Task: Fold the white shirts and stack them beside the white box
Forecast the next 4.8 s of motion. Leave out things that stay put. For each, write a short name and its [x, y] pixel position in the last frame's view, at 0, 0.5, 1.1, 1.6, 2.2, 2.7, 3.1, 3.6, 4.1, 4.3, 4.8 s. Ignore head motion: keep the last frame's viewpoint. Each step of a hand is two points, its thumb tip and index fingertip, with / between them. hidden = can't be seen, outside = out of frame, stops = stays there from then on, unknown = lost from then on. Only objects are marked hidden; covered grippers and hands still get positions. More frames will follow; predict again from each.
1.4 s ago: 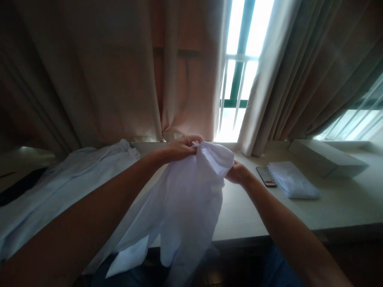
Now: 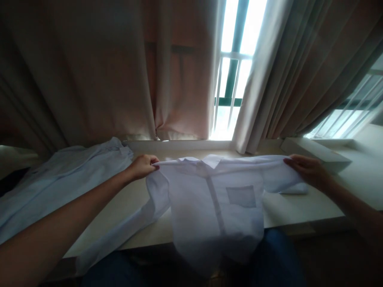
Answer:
white collared long-sleeve shirt: [217, 211] [203, 189] [202, 192] [202, 193] [201, 199] [201, 200] [201, 201] [199, 201] [202, 201] [204, 201] [204, 203]
left hand: [161, 167]/[159, 166] [147, 124]/[146, 120] [174, 145]/[170, 146] [172, 194]/[168, 190] [164, 240]/[156, 246] [160, 242]/[160, 239] [163, 243]/[162, 246] [162, 211]/[168, 214] [155, 213]/[154, 208] [152, 225]/[149, 226] [160, 208]/[160, 206]
right hand: [287, 161]/[287, 164] [282, 143]/[287, 142] [237, 151]/[241, 152] [246, 200]/[248, 194] [254, 221]/[257, 225] [257, 221]/[258, 216] [255, 219]/[256, 213] [236, 199]/[238, 192] [245, 199]/[248, 204] [248, 199]/[249, 202] [244, 200]/[245, 193]

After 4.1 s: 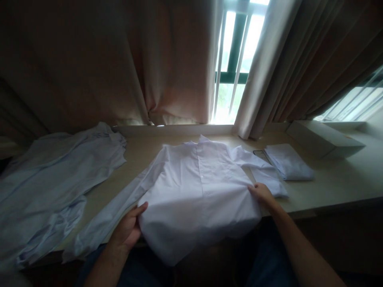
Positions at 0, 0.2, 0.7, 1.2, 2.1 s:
left hand: [150, 205]/[150, 200] [148, 217]/[146, 217] [156, 199]/[156, 197] [152, 185]/[147, 184] [181, 152]/[178, 152]
right hand: [248, 187]/[250, 192] [251, 187]/[252, 190] [247, 188]/[248, 181] [225, 180]/[224, 175] unknown

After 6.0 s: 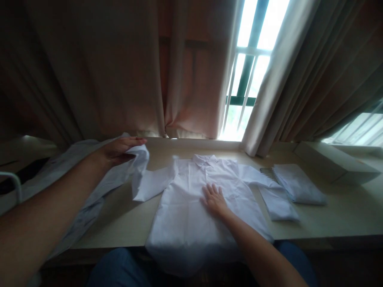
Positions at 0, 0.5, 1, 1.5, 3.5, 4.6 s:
left hand: [146, 143]/[147, 142] [229, 145]/[225, 145] [198, 170]/[194, 172] [180, 193]/[175, 189] unknown
right hand: [201, 199]/[203, 188] [202, 198]/[204, 187] [202, 197]/[205, 186] [202, 197]/[206, 186] [237, 188]/[242, 180] [170, 162]/[173, 163]

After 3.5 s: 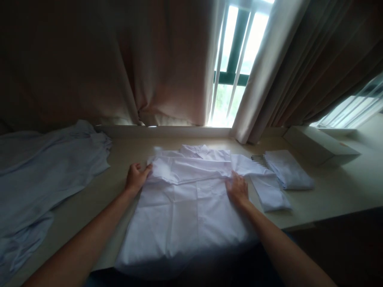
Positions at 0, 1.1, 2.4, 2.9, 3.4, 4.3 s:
right hand: [228, 181]/[233, 171] [148, 156]/[152, 156] [234, 170]/[236, 166] [237, 169]/[237, 167] [227, 182]/[225, 176] [229, 183]/[230, 180]

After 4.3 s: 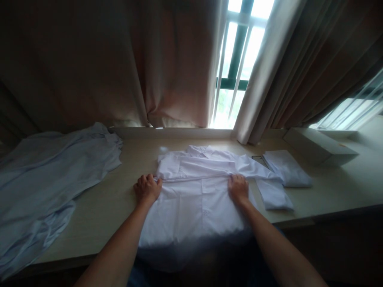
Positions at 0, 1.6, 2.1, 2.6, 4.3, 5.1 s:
left hand: [159, 179]/[153, 179] [159, 179]/[154, 179] [192, 176]/[190, 169] [239, 182]/[234, 171] [237, 181]/[234, 172] unknown
right hand: [230, 180]/[232, 177] [231, 180]/[232, 177] [272, 181]/[275, 178] [291, 188]/[293, 187] [327, 158]/[333, 157] [207, 158]/[204, 148]

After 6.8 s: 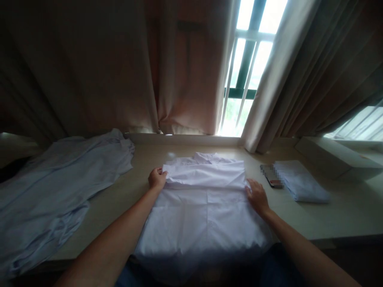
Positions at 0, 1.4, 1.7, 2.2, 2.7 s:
left hand: [165, 172]/[162, 169] [166, 202]/[160, 194] [158, 229]/[154, 222] stops
right hand: [248, 187]/[246, 179] [244, 192]/[247, 183] [271, 223]/[273, 225] [270, 243]/[279, 253] [268, 253]/[274, 258]

